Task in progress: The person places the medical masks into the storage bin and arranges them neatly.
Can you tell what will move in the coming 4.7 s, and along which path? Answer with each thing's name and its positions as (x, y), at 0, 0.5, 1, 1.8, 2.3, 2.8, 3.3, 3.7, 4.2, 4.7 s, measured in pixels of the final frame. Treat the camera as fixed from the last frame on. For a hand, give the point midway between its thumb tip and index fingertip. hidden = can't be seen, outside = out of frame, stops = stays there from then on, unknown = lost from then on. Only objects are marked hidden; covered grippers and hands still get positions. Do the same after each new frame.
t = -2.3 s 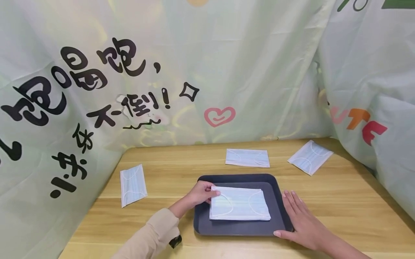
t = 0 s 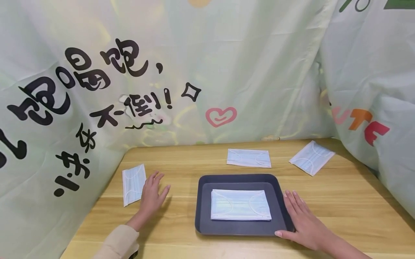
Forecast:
light blue medical mask: (134, 184) (134, 184) (135, 182) (135, 182) (135, 182) (137, 183) (137, 183) (138, 181) (145, 176) (153, 176)
left hand: (169, 181) (163, 187) (147, 189) (131, 198) (130, 201) (130, 203) (131, 202) (128, 194) (132, 182) (141, 177)

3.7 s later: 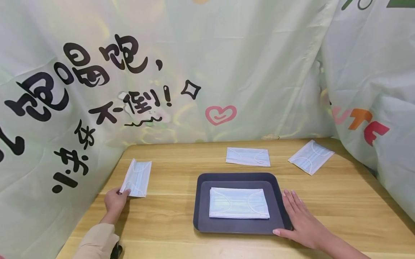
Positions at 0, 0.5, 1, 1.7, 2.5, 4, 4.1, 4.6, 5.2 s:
light blue medical mask: (137, 178) (144, 173) (152, 173) (168, 173) (198, 178) (240, 201) stops
left hand: (127, 192) (131, 180) (140, 174) (154, 173) (181, 175) (223, 191) (222, 193) (216, 188) (212, 188)

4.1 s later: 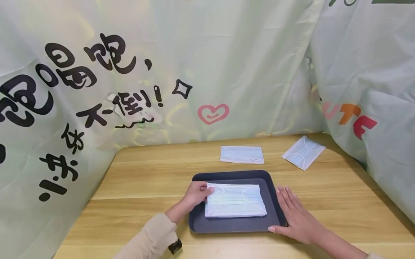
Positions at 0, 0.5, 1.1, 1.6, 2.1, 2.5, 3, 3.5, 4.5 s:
left hand: (216, 192) (211, 187) (206, 189) (205, 201) (207, 209) stops
right hand: (277, 210) (277, 209) (277, 209) (277, 209) (276, 209) (277, 209) (276, 181) (269, 150) (267, 157)

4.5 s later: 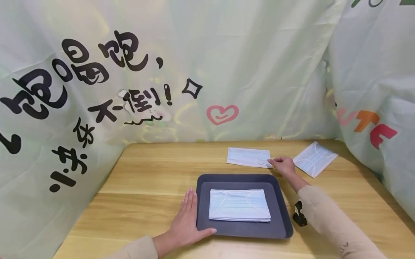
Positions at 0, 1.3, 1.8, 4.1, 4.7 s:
light blue medical mask: (249, 158) (256, 161) (255, 160) hidden (251, 189)
right hand: (275, 162) (283, 168) (281, 164) unknown

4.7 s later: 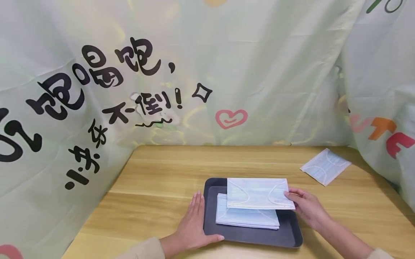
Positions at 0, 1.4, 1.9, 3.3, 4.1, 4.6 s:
light blue medical mask: (259, 194) (247, 209) stops
light blue medical mask: (326, 166) (326, 166) (326, 166) (325, 166) (324, 174) (315, 177)
right hand: (288, 194) (283, 206) (299, 189) (319, 188) (325, 201) (325, 206)

